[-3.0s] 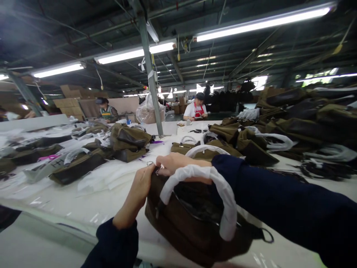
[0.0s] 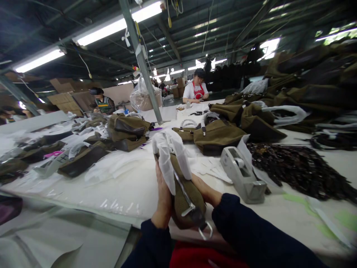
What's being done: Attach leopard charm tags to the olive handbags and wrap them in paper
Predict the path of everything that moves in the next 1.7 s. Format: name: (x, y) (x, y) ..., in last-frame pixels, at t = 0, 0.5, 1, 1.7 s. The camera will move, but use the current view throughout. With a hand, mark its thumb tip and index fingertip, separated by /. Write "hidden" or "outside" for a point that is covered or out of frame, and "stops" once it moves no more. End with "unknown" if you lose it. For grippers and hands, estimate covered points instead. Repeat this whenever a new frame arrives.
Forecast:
right hand: (189, 165)/(179, 161) (191, 171)/(181, 169) (203, 176)/(194, 172) (204, 221)/(207, 184)

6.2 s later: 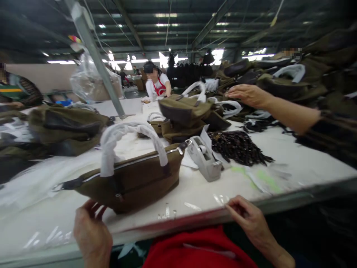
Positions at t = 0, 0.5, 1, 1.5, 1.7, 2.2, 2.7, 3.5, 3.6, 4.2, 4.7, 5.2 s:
olive handbag with wrapped handles: (136, 180) (136, 180) (136, 180) (136, 180) (136, 180) (136, 180) (136, 180) (136, 180) (136, 180) (136, 180) (136, 188) (133, 195)
small white paper strip: hidden hidden hidden hidden hidden hidden (183, 169) (180, 218) (164, 207) (144, 179) (138, 160) (126, 120)

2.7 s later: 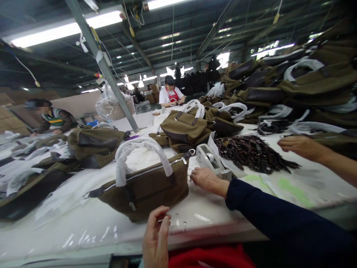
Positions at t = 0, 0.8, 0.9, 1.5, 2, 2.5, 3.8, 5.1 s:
olive handbag with wrapped handles: (146, 191) (146, 191) (146, 191) (146, 191) (143, 197) (137, 203) (140, 202) (137, 211)
small white paper strip: (191, 179) (185, 228) (169, 216) (149, 189) (143, 172) (130, 142) (138, 146) (137, 147)
left hand: (167, 215)/(166, 210) (169, 208)/(169, 220) (164, 208)/(166, 221) (114, 141)/(119, 144) (139, 139)/(134, 145) (136, 133)/(131, 139) (136, 143)/(137, 141) (129, 138)/(123, 137)
right hand: (193, 182)/(194, 183) (172, 209)/(175, 215) (171, 214)/(169, 215) (144, 173)/(143, 178) (133, 154)/(134, 161) (132, 151)/(142, 162) (139, 145)/(145, 154) (140, 151)/(150, 153)

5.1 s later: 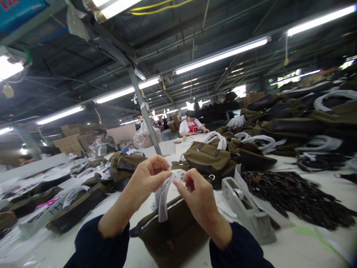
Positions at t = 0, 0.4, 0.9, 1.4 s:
olive handbag with wrapped handles: (176, 234) (177, 233) (177, 227) (180, 228)
small white paper strip: (176, 177) (191, 182) hidden hidden
left hand: (174, 171)/(169, 170) (174, 186)/(175, 165) (180, 189)/(187, 173) (181, 184)/(184, 171)
right hand: (176, 181)/(183, 183) (184, 178)/(183, 190) (176, 171)/(171, 170) (168, 167)/(165, 172)

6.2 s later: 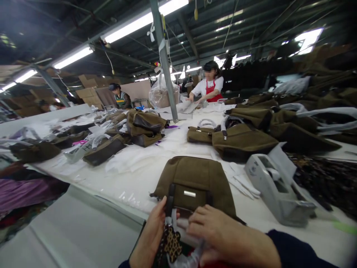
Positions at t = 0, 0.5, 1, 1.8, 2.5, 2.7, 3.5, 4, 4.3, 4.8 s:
olive handbag with wrapped handles: (195, 192) (198, 194) (208, 192) (200, 190) (188, 208) (187, 206) (188, 204) stops
leopard charm tag: (172, 244) (174, 170) (198, 157) (210, 159) (209, 195) (209, 195) (206, 191) (200, 198) (198, 197) (199, 193)
left hand: (170, 197)/(176, 199) (162, 199)/(167, 193) (182, 151)/(180, 147) (203, 140)/(199, 143) (189, 201)/(194, 191) (201, 194)/(200, 175) (208, 191)/(205, 190) (207, 190)/(203, 192) (204, 187)/(201, 192) (201, 186)/(201, 190)
right hand: (197, 250)/(189, 231) (203, 182)/(196, 191) (132, 235)/(138, 199) (214, 206)/(217, 209) (189, 237)/(188, 228) (192, 241)/(188, 224) (215, 214)/(208, 203) (219, 201)/(216, 198) (220, 200)/(218, 198) (199, 202)/(195, 201)

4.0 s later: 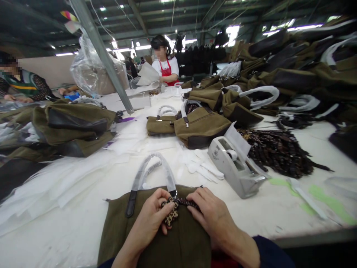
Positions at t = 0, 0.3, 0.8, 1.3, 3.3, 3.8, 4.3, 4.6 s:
leopard charm tag: (170, 212) (167, 213) (168, 210) (170, 209) hidden hidden (176, 222) (174, 220)
left hand: (176, 201)/(172, 202) (173, 200)/(170, 204) (169, 201)/(170, 204) (170, 209)/(175, 207) unknown
right hand: (192, 205)/(188, 202) (193, 205)/(190, 203) (168, 228)/(164, 227) (176, 222)/(171, 199) (274, 192)/(272, 191) (336, 265)/(333, 264) (278, 218)/(274, 219) (246, 218)/(242, 218)

